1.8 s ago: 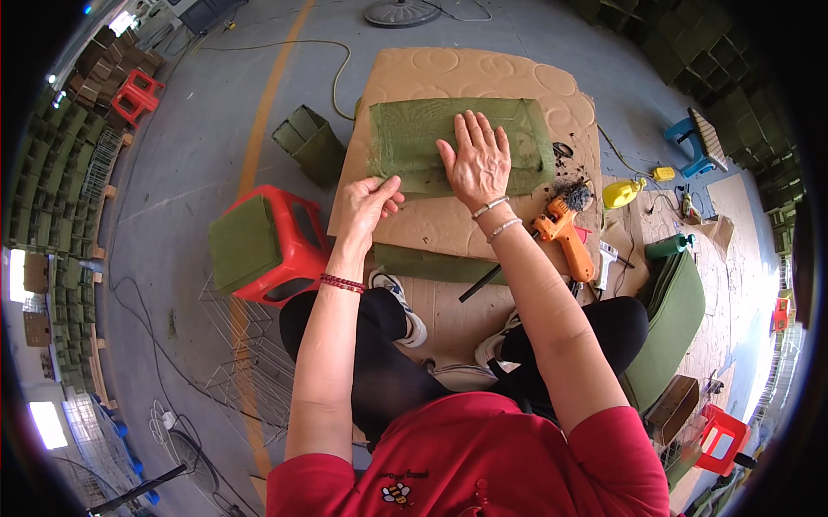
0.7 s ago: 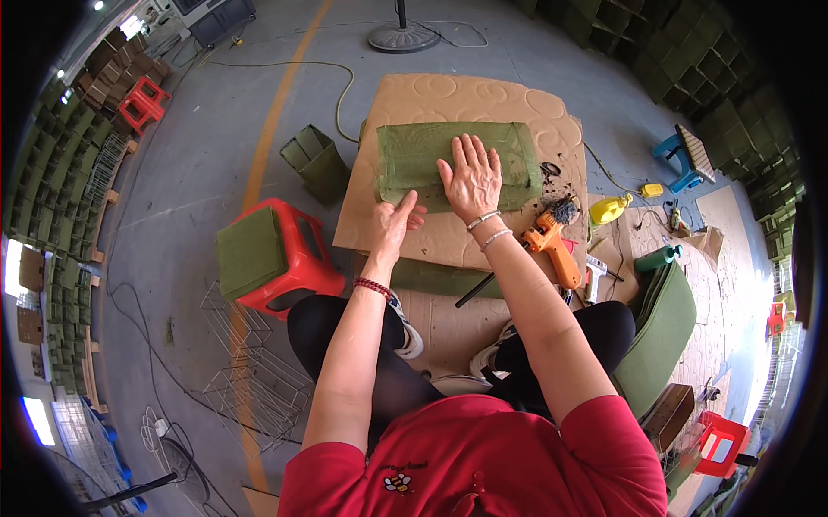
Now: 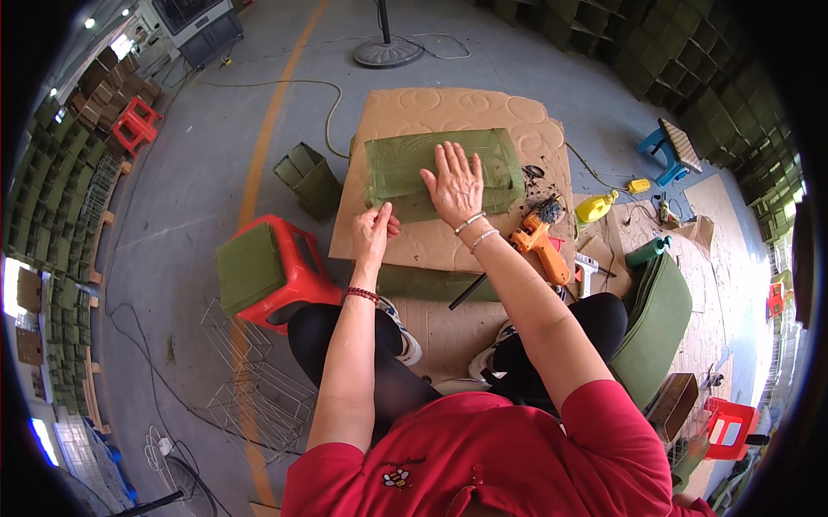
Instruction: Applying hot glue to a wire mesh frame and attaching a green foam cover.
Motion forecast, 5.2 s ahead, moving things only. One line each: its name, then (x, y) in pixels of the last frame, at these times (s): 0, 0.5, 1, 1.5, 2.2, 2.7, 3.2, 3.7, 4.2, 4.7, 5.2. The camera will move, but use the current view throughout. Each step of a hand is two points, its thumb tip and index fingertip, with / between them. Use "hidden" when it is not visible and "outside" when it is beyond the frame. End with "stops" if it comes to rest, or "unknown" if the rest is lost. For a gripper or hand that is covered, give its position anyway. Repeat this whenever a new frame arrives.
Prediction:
wire frame basket with green mesh cover: (441, 173) (443, 174) (439, 173) (441, 171) (441, 175) (419, 158) (467, 162) (463, 166) (463, 163) (467, 167) (504, 200)
orange hot glue gun: (537, 235) (537, 235) (537, 235) (537, 235) (537, 235) (537, 235) (537, 235) (537, 235) (537, 235) (540, 225) (540, 252)
left hand: (388, 202)/(394, 220) (372, 201)/(362, 199) (405, 204)/(399, 166) (437, 196)/(435, 159) (379, 195)/(373, 191) (358, 129)/(356, 130) (454, 208)/(450, 191) (450, 211)/(454, 194) (455, 209)/(455, 203) (458, 216)/(458, 207) (481, 271)/(497, 258)
right hand: (420, 174)/(438, 146) (384, 197)/(400, 154) (446, 196)/(463, 154) (447, 200)/(459, 160) (500, 190)/(499, 182) (470, 197)/(471, 187) (503, 220)/(516, 194) (479, 195)/(479, 186) (481, 195)/(487, 188) (520, 228)/(530, 242) (508, 251)/(526, 256)

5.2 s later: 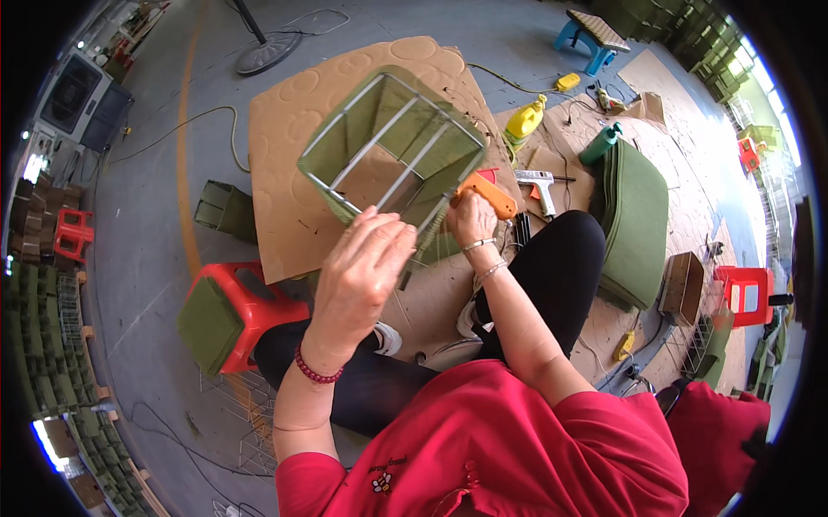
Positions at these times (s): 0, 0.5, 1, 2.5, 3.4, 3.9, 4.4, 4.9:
wire frame basket with green mesh cover: (392, 162) (325, 149) (388, 168) (384, 198) (390, 205) stops
orange hot glue gun: (479, 189) (464, 166) (580, 171) (593, 265) (548, 315) (550, 310) (560, 296) (566, 282)
left hand: (399, 250)/(408, 231) (333, 212)/(317, 163) (367, 252)/(382, 203) (386, 289)/(396, 264) (388, 288)/(408, 252) stops
right hand: (443, 202)/(465, 199) (478, 189)/(481, 163) (598, 225)/(562, 191) (612, 315)/(579, 289) (550, 366)/(543, 340) (553, 355)/(550, 339) (560, 345)/(556, 325) (568, 329)/(560, 302)

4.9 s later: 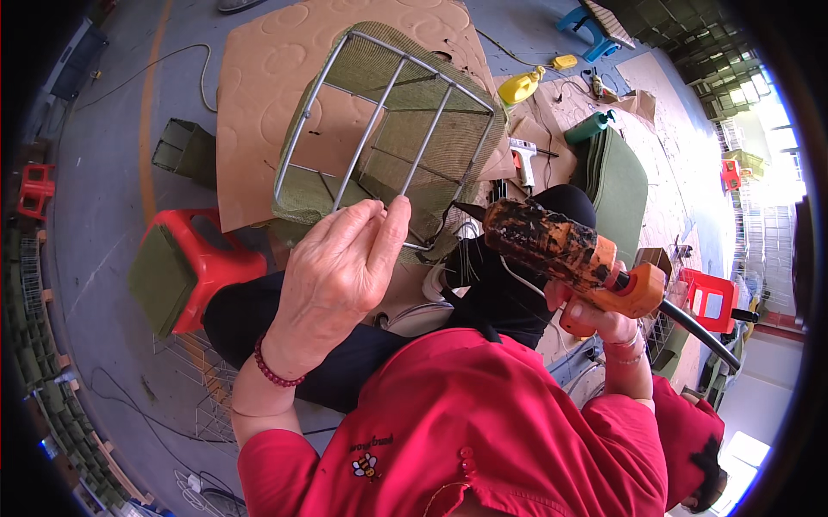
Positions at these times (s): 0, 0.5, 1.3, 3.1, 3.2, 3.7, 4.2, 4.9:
wire frame basket with green mesh cover: (389, 140) (390, 139) (392, 139) (376, 136) (388, 138) (391, 151) (388, 166) (389, 170)
orange hot glue gun: (567, 257) (577, 233) (578, 225) (537, 275) (537, 276) (536, 287) (536, 287) (511, 303)
left hand: (371, 240)/(405, 195) (370, 239)/(404, 192) (373, 237)/(404, 193) (355, 232)/(393, 187) (340, 222)/(371, 178) (342, 259)/(358, 230) (342, 275)/(357, 249) (357, 277)/(364, 247)
right hand: (566, 308)/(558, 277) (565, 287)/(567, 266) (567, 280)/(565, 260) (533, 327)/(524, 294) (535, 327)/(525, 294) (533, 343)/(526, 307) (528, 346)/(524, 316) (513, 361)/(514, 330)

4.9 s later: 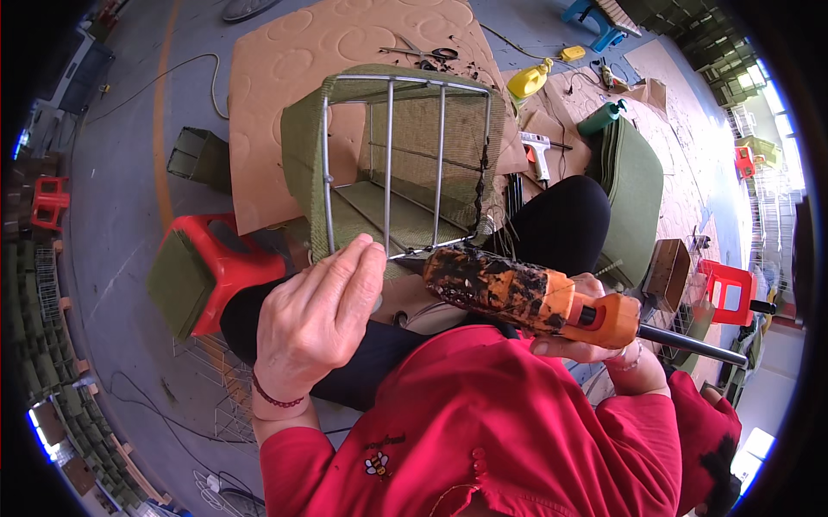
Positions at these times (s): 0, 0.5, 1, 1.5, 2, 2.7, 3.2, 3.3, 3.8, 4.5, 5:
wire frame basket with green mesh cover: (395, 165) (392, 165) (395, 163) (394, 160) (382, 156) (294, 127) (272, 122) (276, 124) (267, 131) (294, 147) (320, 125)
orange hot glue gun: (525, 296) (544, 293) (562, 284) (568, 280) (562, 276) (547, 194) (484, 113) (481, 103) (475, 81) (535, 155) (561, 188)
left hand: (368, 273)/(373, 242) (360, 272)/(367, 237) (355, 268)/(364, 234) (347, 268)/(359, 235) (339, 263)/(350, 238) (304, 232)/(294, 218) (291, 217)/(275, 208) (294, 220)/(275, 210) (244, 180)/(185, 146) (247, 94)/(221, 105) (243, 113)/(240, 119)
right hand: (528, 355)/(528, 324) (538, 349)/(534, 316) (556, 335)/(555, 310) (558, 330)/(559, 311) (552, 323)/(555, 303) (538, 250)/(512, 203) (494, 158)/(451, 133) (498, 145)/(455, 129) (500, 106)/(463, 104) (566, 206)/(514, 170) (584, 238)/(535, 197)

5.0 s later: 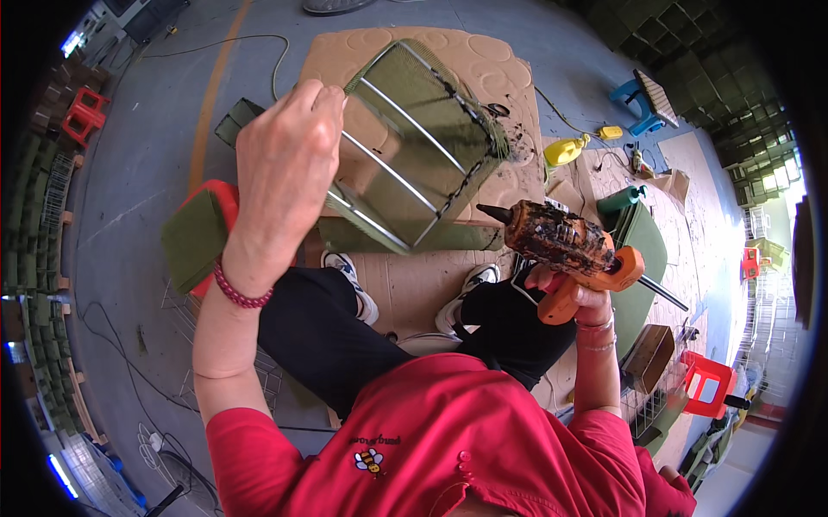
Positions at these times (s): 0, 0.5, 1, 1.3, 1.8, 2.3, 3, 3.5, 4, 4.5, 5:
wire frame basket with green mesh cover: (399, 145) (399, 154) (390, 159) (390, 162) stops
orange hot glue gun: (569, 249) (520, 264) (509, 272) (496, 280) (493, 279) (488, 277) (478, 279) (474, 280) (505, 277) (507, 268) (516, 256)
left hand: (339, 111)/(334, 115) (378, 155)/(376, 145) (361, 165)/(356, 156) (354, 169)/(351, 163) (354, 174)/(353, 167) (357, 178)/(355, 167) (358, 180)/(354, 166) (352, 173)/(350, 169) stops
right hand: (578, 294)/(546, 253) (510, 296)/(504, 276) (492, 305)/(493, 288) (486, 316)/(487, 299) (478, 316)/(481, 300) (472, 317)/(476, 300) (462, 320)/(465, 306) (461, 321)/(460, 306) (484, 305)/(487, 293) (485, 301)/(491, 289) (491, 289)/(500, 273)

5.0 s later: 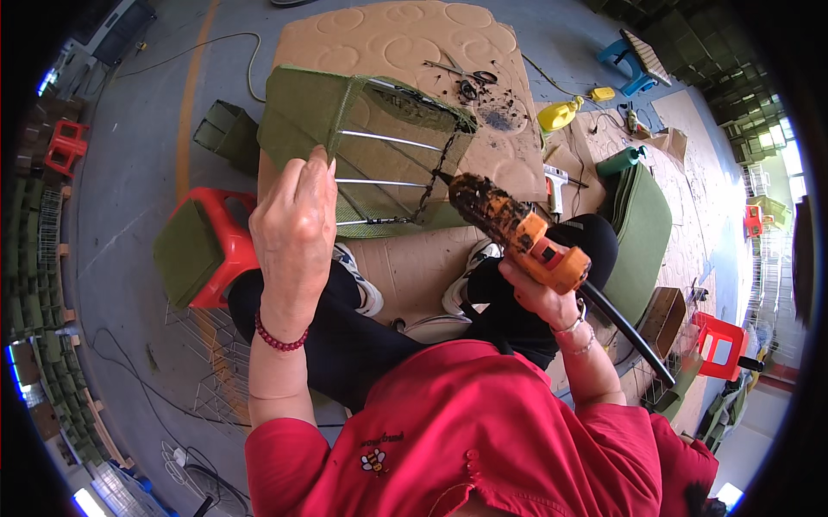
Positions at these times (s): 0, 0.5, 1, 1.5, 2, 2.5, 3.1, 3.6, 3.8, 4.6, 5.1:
wire frame basket with green mesh cover: (365, 149) (360, 147) (289, 87) (300, 94) (288, 83) (289, 84) (275, 93) (275, 93) (274, 96) (275, 111) (274, 107)
orange hot glue gun: (520, 233) (531, 235) (509, 113) (490, 133) stops
left hand: (327, 167)/(322, 153) (314, 158)/(307, 149) (219, 90)/(209, 115) (232, 93)/(235, 116) (295, 156)/(299, 129) (294, 128)/(295, 107) (256, 133)/(251, 105) (277, 138)/(269, 120) (270, 139)/(265, 123) (237, 154)/(236, 137) (228, 147)/(229, 136)
right hand: (496, 269)/(504, 251) (512, 269)/(516, 251) (514, 134)/(523, 120) (484, 148)/(480, 126) (374, 148)/(342, 112) (353, 119)/(336, 100) (398, 90)/(389, 63) (369, 108)/(349, 89) (358, 105)/(344, 90) (397, 103)/(360, 83) (339, 102)/(341, 93)

